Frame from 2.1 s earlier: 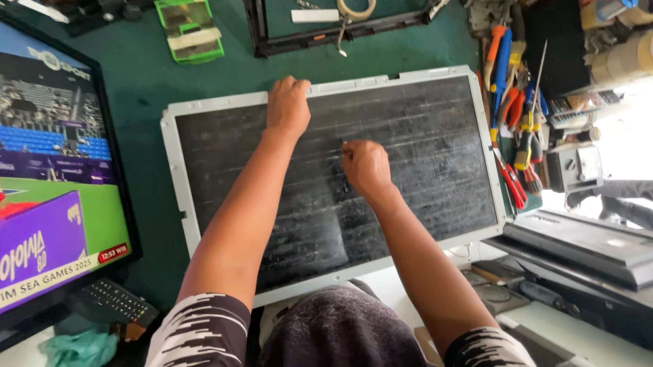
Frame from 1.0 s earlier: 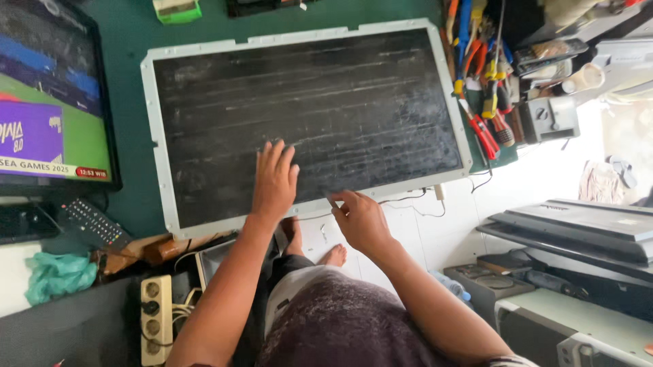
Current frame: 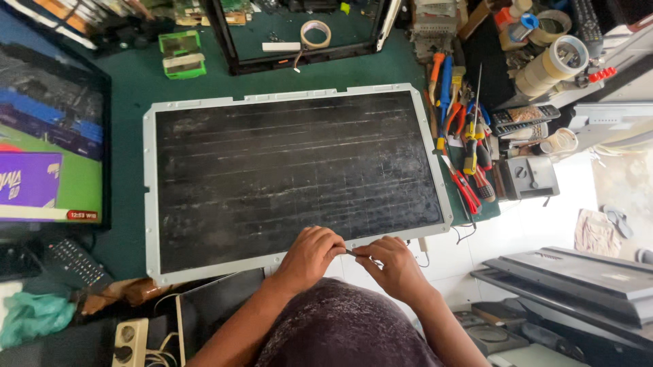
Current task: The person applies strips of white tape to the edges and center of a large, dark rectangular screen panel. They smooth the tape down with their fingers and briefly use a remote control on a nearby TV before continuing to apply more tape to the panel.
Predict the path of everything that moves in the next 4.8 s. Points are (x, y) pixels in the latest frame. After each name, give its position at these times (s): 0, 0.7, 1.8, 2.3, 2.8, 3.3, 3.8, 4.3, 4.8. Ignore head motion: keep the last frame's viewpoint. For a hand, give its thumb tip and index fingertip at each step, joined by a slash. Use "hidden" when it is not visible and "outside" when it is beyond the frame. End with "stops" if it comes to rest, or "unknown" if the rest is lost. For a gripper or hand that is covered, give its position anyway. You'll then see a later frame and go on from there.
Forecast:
small metal scraper blade: (351, 253) (326, 117) (294, 97) (290, 98) (295, 98) (320, 97) (357, 93) (390, 93) (408, 92)
left hand: (345, 250)/(342, 249) (281, 136)/(281, 129) (267, 106)/(269, 99) (265, 105)/(268, 97) stops
right hand: (357, 259)/(355, 253) (334, 124)/(332, 114) (303, 100)/(301, 99) (300, 95)/(299, 101) (306, 95)/(304, 100) (331, 93)/(328, 97) (368, 89)/(366, 95) (404, 87)/(393, 90) (429, 89)/(412, 89)

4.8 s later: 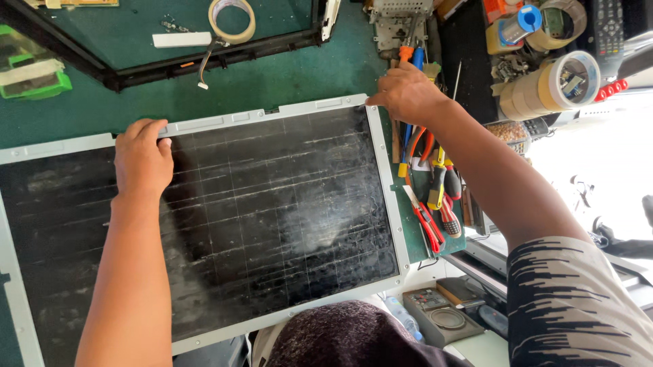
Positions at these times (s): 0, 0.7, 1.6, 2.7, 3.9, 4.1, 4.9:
small metal scraper blade: (364, 104) (371, 103) (226, 165) (211, 147) (212, 150) (212, 151) (286, 137)
left hand: (161, 141)/(164, 122) (166, 141)/(166, 121) (186, 152)/(171, 123) (188, 164)/(169, 125) (189, 165)/(170, 125) (189, 164)/(169, 125) (194, 162)/(176, 124)
right hand: (391, 101)/(368, 101) (389, 98)/(373, 103) (227, 165)/(228, 163) (215, 147)/(216, 146) (218, 150)/(218, 148) (216, 149)/(218, 148) (293, 131)/(297, 137)

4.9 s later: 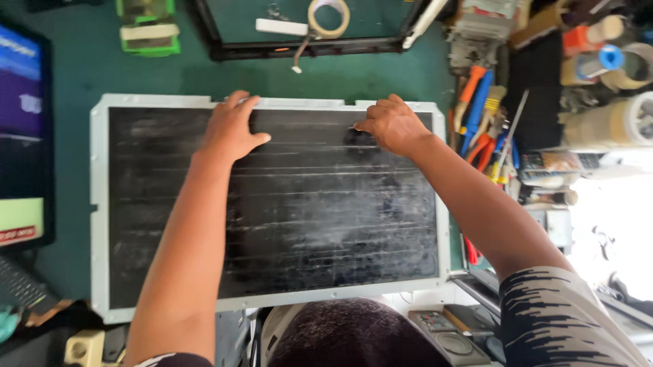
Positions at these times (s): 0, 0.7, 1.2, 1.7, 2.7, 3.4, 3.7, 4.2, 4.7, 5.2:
small metal scraper blade: (354, 127) (434, 132) (364, 139) (285, 144) (338, 142) (436, 147) (437, 143) (306, 171) (283, 170) (282, 169)
left hand: (265, 138)/(257, 100) (261, 137)/(250, 100) (259, 137)/(249, 98) (263, 141)/(251, 101) (263, 143)/(253, 103) (263, 144)/(248, 103) (265, 145)/(250, 102) (267, 168)/(255, 122) (265, 170)/(253, 127) (265, 170)/(253, 127)
right hand: (363, 123)/(364, 130) (453, 130)/(436, 131) (374, 147)/(371, 141) (291, 145)/(290, 144) (348, 141)/(350, 145) (446, 144)/(444, 150) (441, 146)/(441, 144) (311, 175)/(310, 171) (288, 171)/(290, 170) (288, 168)/(292, 170)

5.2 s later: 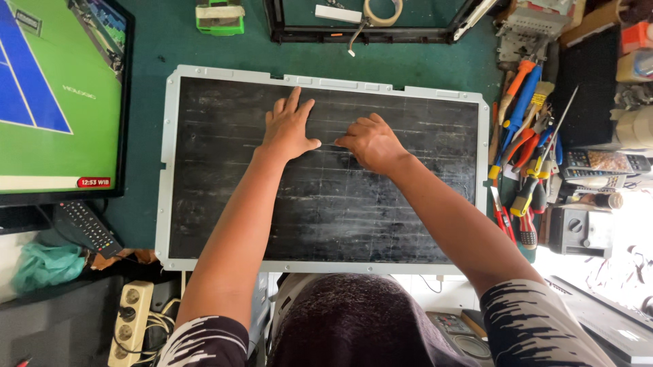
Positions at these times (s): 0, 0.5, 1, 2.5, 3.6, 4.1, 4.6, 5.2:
small metal scraper blade: (335, 144) (404, 150) (461, 159) (344, 172) (358, 169) (455, 177) (487, 185) (380, 187)
left hand: (318, 144)/(311, 103) (319, 143)/(311, 105) (323, 160)/(312, 133) (320, 222)/(321, 199) (320, 228)/(321, 202) (321, 227)/(323, 202) (325, 229)/(320, 203) (326, 238)/(324, 212)
right hand: (341, 142)/(343, 146) (413, 149)/(414, 153) (470, 158)/(469, 161) (347, 176)/(348, 174) (363, 170)/(365, 171) (464, 177)/(462, 183) (496, 184)/(495, 191) (387, 192)/(387, 190)

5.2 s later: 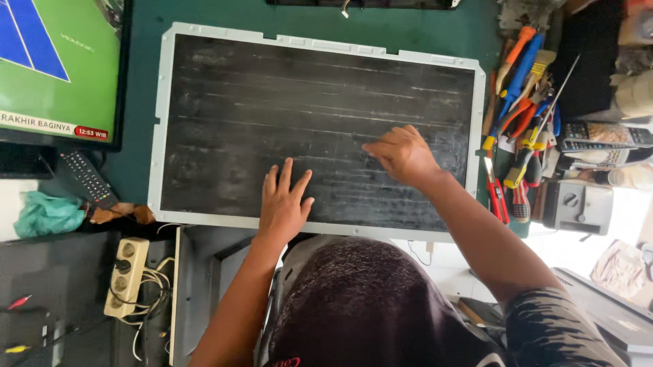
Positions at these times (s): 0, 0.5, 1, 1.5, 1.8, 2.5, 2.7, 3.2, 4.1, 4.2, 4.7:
small metal scraper blade: (364, 149) (319, 150) (317, 152) (343, 154) (406, 161) (477, 166) (473, 168) (455, 229) (420, 242) (408, 240) (348, 223)
left hand: (310, 199)/(309, 173) (306, 204)/(306, 177) (306, 205)/(306, 178) (306, 206)/(307, 178) (307, 205)/(307, 177) (309, 206)/(305, 178) (336, 196)/(332, 189) (470, 221)/(463, 179) (425, 230)/(426, 191) (410, 228)/(413, 190) (336, 212)/(336, 174)
right hand: (371, 154)/(371, 153) (324, 151)/(326, 152) (321, 152)/(324, 153) (348, 155)/(348, 157) (413, 158)/(411, 161) (485, 166)/(481, 169) (478, 185)/(485, 170) (444, 246)/(456, 225) (419, 260)/(425, 241) (409, 258)/(414, 240) (350, 244)/(359, 223)

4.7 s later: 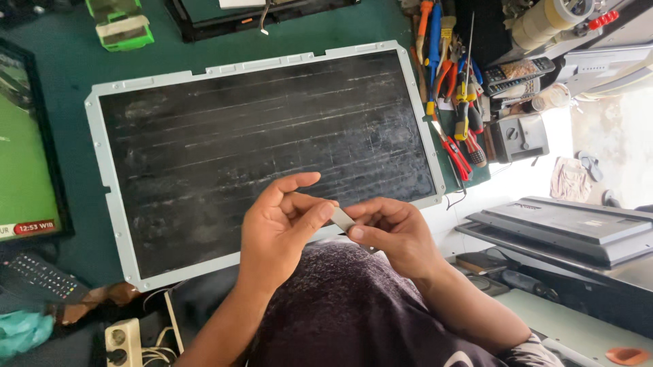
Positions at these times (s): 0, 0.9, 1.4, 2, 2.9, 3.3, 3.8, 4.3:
small metal scraper blade: (342, 218) (316, 166) (291, 181) (287, 183) (411, 158) (432, 155) (432, 145) (321, 191)
left hand: (330, 209)/(316, 176) (293, 213)/(277, 191) (289, 222)/(275, 202) (290, 223)/(276, 202) (295, 228)/(280, 207) (298, 231)/(282, 211) (297, 231)/(282, 214) (296, 235)/(284, 216)
right hand: (350, 237)/(350, 216) (324, 169)/(320, 165) (294, 182)/(298, 181) (292, 181)/(294, 184) (421, 154)/(420, 158) (442, 150)/(439, 155) (436, 148)/(433, 143) (325, 193)/(325, 192)

